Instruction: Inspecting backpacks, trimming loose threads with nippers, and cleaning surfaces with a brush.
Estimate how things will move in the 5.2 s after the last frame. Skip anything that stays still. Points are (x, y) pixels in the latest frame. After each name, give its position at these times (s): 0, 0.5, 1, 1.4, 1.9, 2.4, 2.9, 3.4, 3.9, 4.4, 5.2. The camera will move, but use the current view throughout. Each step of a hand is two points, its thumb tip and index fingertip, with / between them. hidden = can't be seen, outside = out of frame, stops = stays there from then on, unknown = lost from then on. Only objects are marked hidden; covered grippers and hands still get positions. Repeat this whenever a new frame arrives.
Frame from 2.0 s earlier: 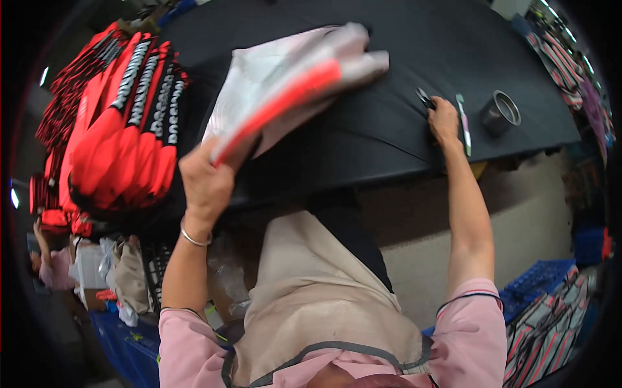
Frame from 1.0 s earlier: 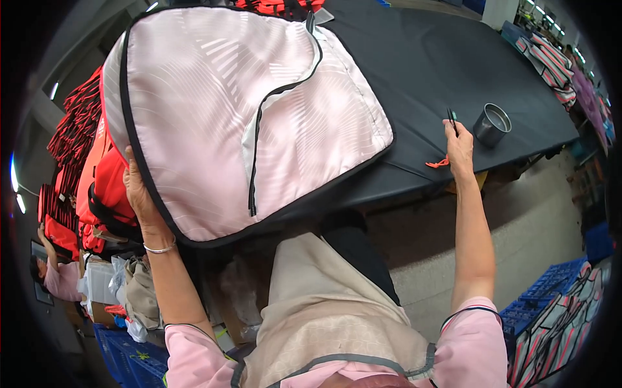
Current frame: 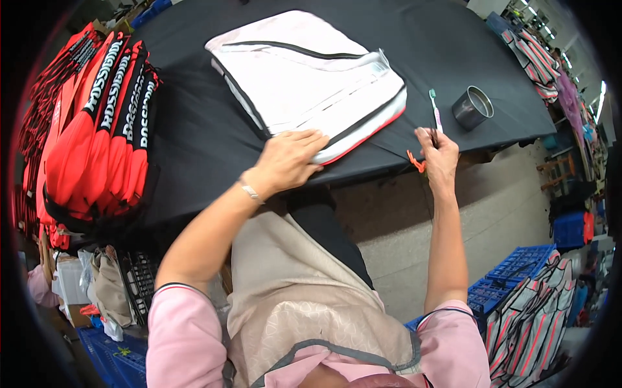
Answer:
inside-out backpack with pale pink lining: (309, 82) (257, 114) (251, 115) (255, 109) (182, 76) (187, 27) (203, 34) (207, 37) (235, 61) (252, 101) (284, 119)
black thread nippers with orange cord: (434, 137) (299, 170) (277, 151) (297, 153) (201, 3) outside outside outside (243, 1) (321, 30) (461, 76)
left hand: (316, 168)/(326, 138) (188, 191)/(181, 178) (267, 211)/(271, 200) (280, 214)/(283, 205) (228, 118)/(202, 82) (168, 8)/outside (174, 10)/outside (196, 12)/(167, 14) (218, 53)/(217, 62) (240, 169)/(247, 180) (209, 149)/(206, 141)
right hand: (419, 130)/(417, 134) (296, 183)/(287, 162) (279, 154)/(282, 149) (293, 160)/(297, 152) (187, 49)/(213, 49) outside outside outside (215, 15)/outside (300, 35)/(317, 35) (420, 63)/(425, 75)

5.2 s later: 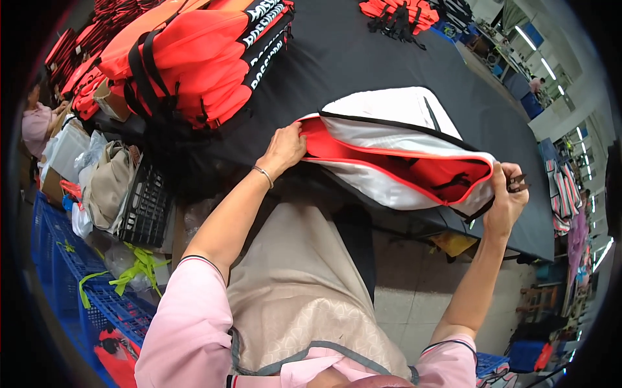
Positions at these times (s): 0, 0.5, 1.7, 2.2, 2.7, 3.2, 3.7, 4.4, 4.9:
inside-out backpack with pale pink lining: (394, 150) (384, 168) (385, 178) (384, 176) (387, 176) (383, 175) (383, 182) stops
black thread nippers with orange cord: (516, 182) hidden (368, 182) (376, 182) (368, 184) (372, 183) (372, 174) (381, 203) (377, 199)
left hand: (303, 132)/(300, 124) (297, 122)/(319, 142) (336, 180)/(345, 175) (336, 181)/(345, 176) (332, 177)/(339, 171) (330, 179)/(338, 173) (347, 209)/(350, 205) (347, 195)/(364, 199) (348, 195)/(362, 198)
right hand: (499, 164)/(497, 173) (431, 256)/(434, 252) (368, 188)/(377, 181) (373, 185)/(378, 182) (368, 185)/(372, 182) (371, 182)/(373, 179) (377, 171)/(372, 173) (378, 208)/(389, 201) (377, 204)/(387, 200)

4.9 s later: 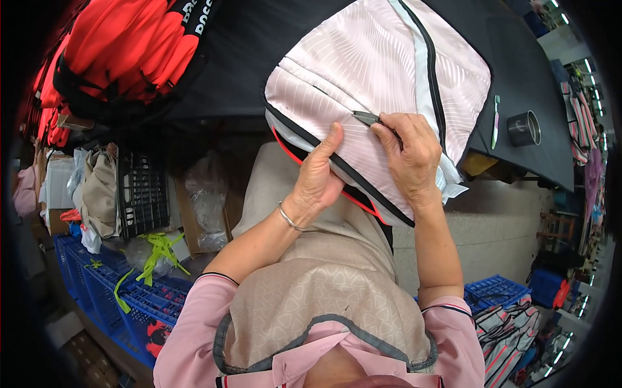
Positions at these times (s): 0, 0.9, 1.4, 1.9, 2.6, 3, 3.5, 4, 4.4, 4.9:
inside-out backpack with pale pink lining: (377, 97) (377, 102) (373, 112) (375, 114) (373, 116) (368, 109) (358, 104) stops
black thread nippers with orange cord: (373, 121) (397, 108) (413, 129) (406, 155) (401, 152) (416, 140) (398, 136) (394, 161) (395, 163) (415, 159)
left hand: (335, 122)/(356, 121) (337, 132)/(347, 125) (363, 153)/(367, 149) (360, 148)/(370, 146) (358, 147)/(369, 147) (345, 132)/(348, 128) (362, 152)/(357, 143) (359, 145)/(366, 145) stops
right hand: (374, 127)/(386, 120) (398, 113)/(396, 114) (414, 133)/(416, 129) (403, 163)/(416, 154) (401, 160)/(412, 152) (411, 146)/(414, 142) (397, 141)/(396, 137) (391, 170)/(404, 162) (394, 167)/(406, 161) (401, 163)/(414, 155)

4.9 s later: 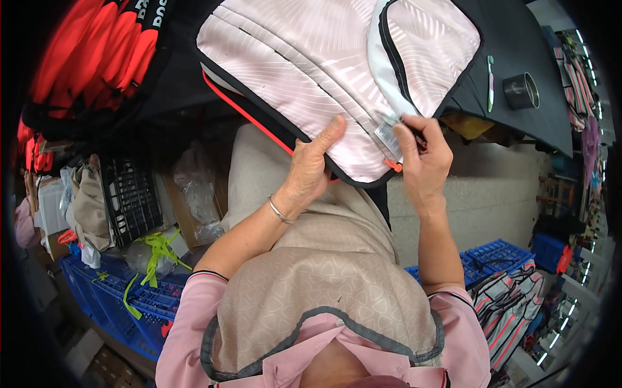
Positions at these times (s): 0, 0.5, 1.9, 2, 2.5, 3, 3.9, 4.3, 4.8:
inside-out backpack with pale pink lining: (334, 76) (337, 72) (335, 55) (343, 52) (362, 62) (359, 62) (344, 66) (315, 67) (314, 74)
black thread nippers with orange cord: (403, 126) (437, 101) (428, 54) (436, 52) (485, 54) (458, 25) stops
green and white toothbrush: (491, 83) (491, 83) (491, 83) (491, 83) (489, 81) (488, 78) (527, 101) (533, 107) (524, 99)
left hand: (340, 118)/(347, 114) (333, 116)/(333, 108) (332, 178)/(340, 149) (347, 186)/(353, 168) (371, 17)/(394, 24) (349, 5)/outside outside outside outside
right hand: (388, 131)/(402, 122) (418, 99)/(428, 93) (417, 49)/(417, 51) (423, 49)/(419, 54) (477, 50)/(477, 51) (482, 91)/(489, 93) (536, 108)/(533, 108) (537, 123)/(537, 123) (526, 117)/(527, 115)

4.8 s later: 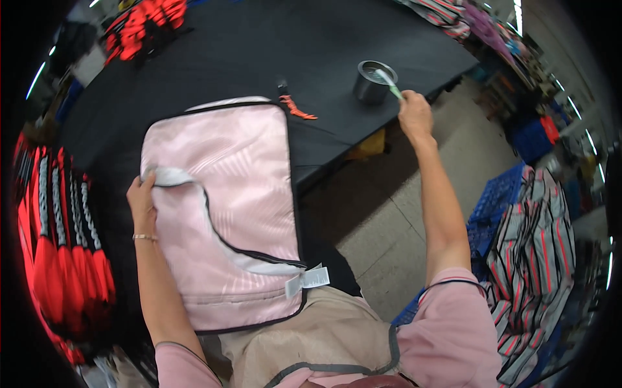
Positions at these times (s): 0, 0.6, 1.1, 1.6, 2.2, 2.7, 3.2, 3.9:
inside-out backpack with pale pink lining: (224, 213) (232, 211) (229, 212) (233, 214) (224, 221) (224, 224) (224, 238) (224, 251)
green and white toothbrush: (392, 86) (197, 144) (179, 152) (248, 208) (245, 224) (266, 261) (253, 246) (311, 264)
left hand: (154, 168)/(153, 164) (170, 169)/(171, 164) (172, 167)/(175, 162) (170, 169)/(164, 161) (193, 200)/(197, 202) (184, 203)/(188, 199) (216, 258)/(219, 258) (215, 266)/(216, 269)
right hand: (405, 100)/(405, 96) (219, 147)/(215, 140) (201, 151)/(199, 149) (258, 217)/(257, 213) (274, 245)/(262, 232) (288, 279)/(280, 270) (289, 264)/(273, 250) (339, 268)/(322, 261)

